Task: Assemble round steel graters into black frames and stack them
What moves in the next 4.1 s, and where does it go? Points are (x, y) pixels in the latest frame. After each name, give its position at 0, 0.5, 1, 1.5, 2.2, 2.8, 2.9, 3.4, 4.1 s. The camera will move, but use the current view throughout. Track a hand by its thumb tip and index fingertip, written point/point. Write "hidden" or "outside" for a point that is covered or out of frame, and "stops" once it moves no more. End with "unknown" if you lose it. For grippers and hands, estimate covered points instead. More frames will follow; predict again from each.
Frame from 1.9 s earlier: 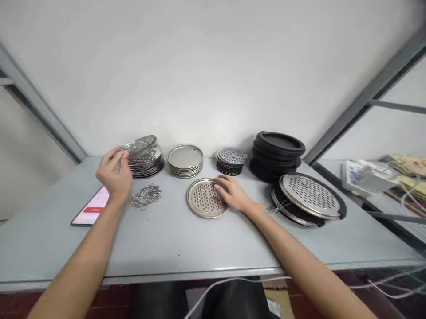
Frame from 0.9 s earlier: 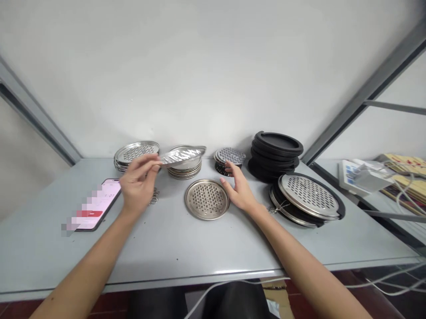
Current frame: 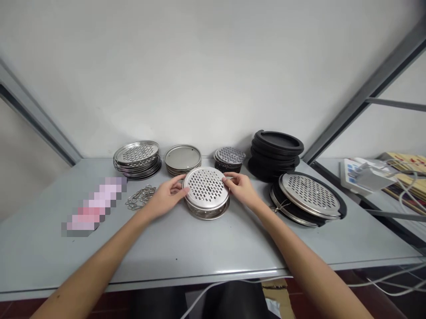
perforated steel grater lid: (206, 186) (206, 195) (206, 197) (207, 198) (207, 198) (207, 191) (206, 187) (204, 180) (206, 180)
round steel base tray: (208, 212) (208, 212) (207, 217) (207, 219) (207, 218) (208, 204) (207, 196) (203, 187) (208, 185)
left hand: (191, 189)/(188, 175) (198, 214)/(195, 183) (195, 221)/(195, 183) (196, 220)/(196, 182) (197, 223)/(196, 187) (194, 204)/(194, 183) (191, 197)/(193, 182) (191, 191)/(192, 187) (191, 193)/(189, 171)
right hand: (222, 178)/(221, 176) (220, 184)/(221, 190) (219, 186)/(220, 181) (218, 222)/(212, 179) (219, 224)/(211, 186) (215, 217)/(209, 183) (214, 205)/(210, 182) (217, 189)/(217, 178) (220, 190)/(216, 181)

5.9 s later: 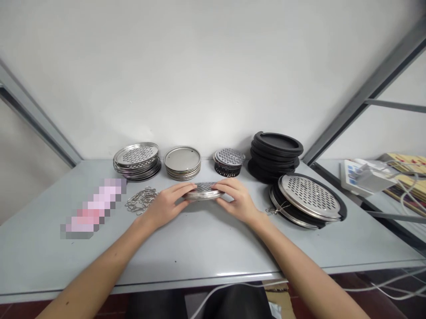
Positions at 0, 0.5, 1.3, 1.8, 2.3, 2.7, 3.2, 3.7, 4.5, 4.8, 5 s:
round steel base tray: (203, 197) (203, 195) (203, 194) (201, 204) (202, 205) hidden hidden hidden hidden hidden hidden
left hand: (189, 198)/(197, 186) (193, 201)/(196, 181) (191, 200)/(193, 181) (196, 209)/(197, 187) (195, 210)/(197, 190) (196, 220)/(200, 194) (193, 205)/(190, 183) (193, 209)/(190, 182) (192, 217)/(189, 183) stops
right hand: (217, 196)/(210, 187) (221, 190)/(216, 182) (219, 191)/(214, 184) (214, 205)/(207, 195) (211, 212)/(206, 200) (215, 198)/(210, 188) (213, 200)/(212, 183) (213, 200)/(211, 182) (225, 179)/(220, 174) (255, 149)/(261, 137) (263, 149)/(264, 142)

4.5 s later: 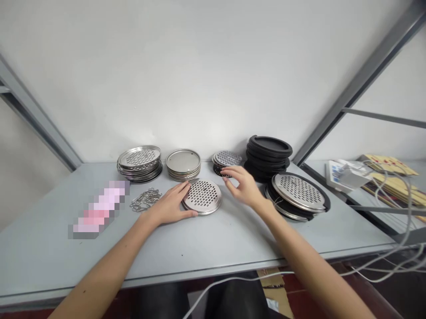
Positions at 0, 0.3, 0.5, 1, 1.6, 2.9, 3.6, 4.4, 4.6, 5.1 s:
perforated steel grater lid: (202, 196) (202, 196) (202, 196) (202, 196) (202, 196) (202, 196) (202, 196) (206, 193) (215, 182) (220, 173)
round steel base tray: hidden hidden hidden hidden hidden hidden hidden hidden (214, 186) (219, 177)
round black frame: (270, 146) (270, 146) (270, 146) (269, 146) (263, 142) (205, 190) (203, 191) (185, 174) (184, 172) (209, 197)
left hand: (195, 215)/(191, 184) (195, 213)/(191, 184) (195, 212)/(191, 184) (195, 212)/(191, 184) (195, 211)/(191, 184) (198, 209)/(200, 201) (200, 215)/(206, 202) (177, 177)/(178, 174) (171, 175)/(173, 172) (196, 210)/(205, 205)
right hand: (225, 179)/(220, 174) (251, 151)/(255, 140) (258, 151)/(258, 145) (257, 153)/(258, 147) (254, 151)/(252, 140) (205, 212)/(200, 205) (213, 193)/(209, 193) (210, 217)/(208, 186) (218, 190)/(217, 183) (231, 177)/(229, 185)

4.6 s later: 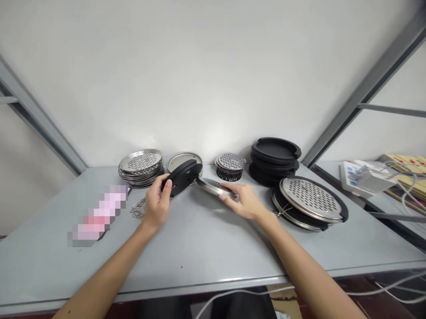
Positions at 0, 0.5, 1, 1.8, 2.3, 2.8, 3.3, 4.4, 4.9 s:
perforated steel grater lid: (217, 187) (223, 178) (213, 196) (215, 196) (217, 199) (216, 201) (214, 201) stops
round steel base tray: (216, 191) (221, 181) hidden hidden hidden hidden hidden hidden hidden
round black frame: (182, 178) (210, 204) (198, 208) (199, 208) (199, 211) (198, 211) (198, 206) (201, 206) (202, 206)
left hand: (170, 181)/(172, 176) (197, 217)/(206, 212) (188, 199)/(190, 194) (196, 226)/(197, 191) (197, 227)/(199, 192) (198, 228)/(200, 195) (197, 219)/(196, 189) (195, 225)/(198, 192) (199, 228)/(204, 212)
right hand: (220, 195)/(219, 188) (234, 181)/(232, 190) (216, 219)/(210, 204) (221, 199)/(222, 182) (228, 188)/(231, 189) (223, 193)/(223, 189) (215, 208)/(215, 186) (220, 226)/(214, 190) (221, 225)/(216, 188)

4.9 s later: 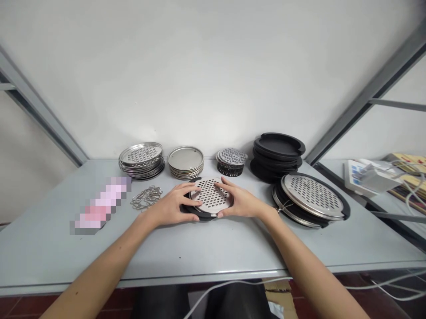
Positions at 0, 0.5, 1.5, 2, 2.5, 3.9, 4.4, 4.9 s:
perforated steel grater lid: (211, 196) (208, 195) (205, 196) (205, 196) (205, 196) (205, 190) (211, 178) (212, 170)
round black frame: (202, 200) (202, 200) (202, 200) (202, 199) (202, 199) (201, 197) (203, 187) (208, 187)
left hand: (198, 221)/(204, 205) (198, 220)/(202, 189) (190, 217)/(193, 179) (187, 212)/(188, 182) (188, 213)/(190, 183) (191, 206)/(192, 184) (190, 191)/(192, 178) (194, 198)/(190, 172)
right hand: (220, 219)/(216, 182) (218, 222)/(215, 181) (217, 220)/(212, 180) (219, 217)/(216, 183) (218, 218)/(214, 187) (222, 199)/(216, 183) (222, 186)/(219, 183) (228, 180)/(227, 179)

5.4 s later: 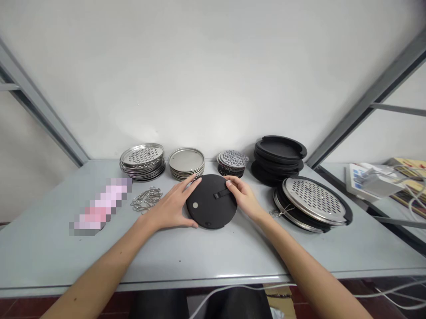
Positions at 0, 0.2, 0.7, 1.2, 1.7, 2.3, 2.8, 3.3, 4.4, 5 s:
round black frame: (212, 201) (210, 208) (209, 216) (209, 207) (210, 208) (205, 204) stops
left hand: (198, 227)/(201, 179) (196, 234)/(204, 187) (195, 247)/(207, 195) (204, 235)/(203, 191) (201, 222)/(201, 197) (196, 227)/(199, 194) (156, 187)/(159, 188) (156, 189)/(157, 191) (199, 202)/(204, 201) (201, 205)/(206, 204)
right hand: (226, 181)/(221, 179) (221, 186)/(216, 185) (210, 200)/(211, 193) (224, 189)/(222, 184) (225, 194)/(213, 190) (212, 204)/(210, 185) (216, 201)/(212, 187) (217, 200)/(213, 187) (210, 209)/(207, 204) (208, 206)/(203, 207)

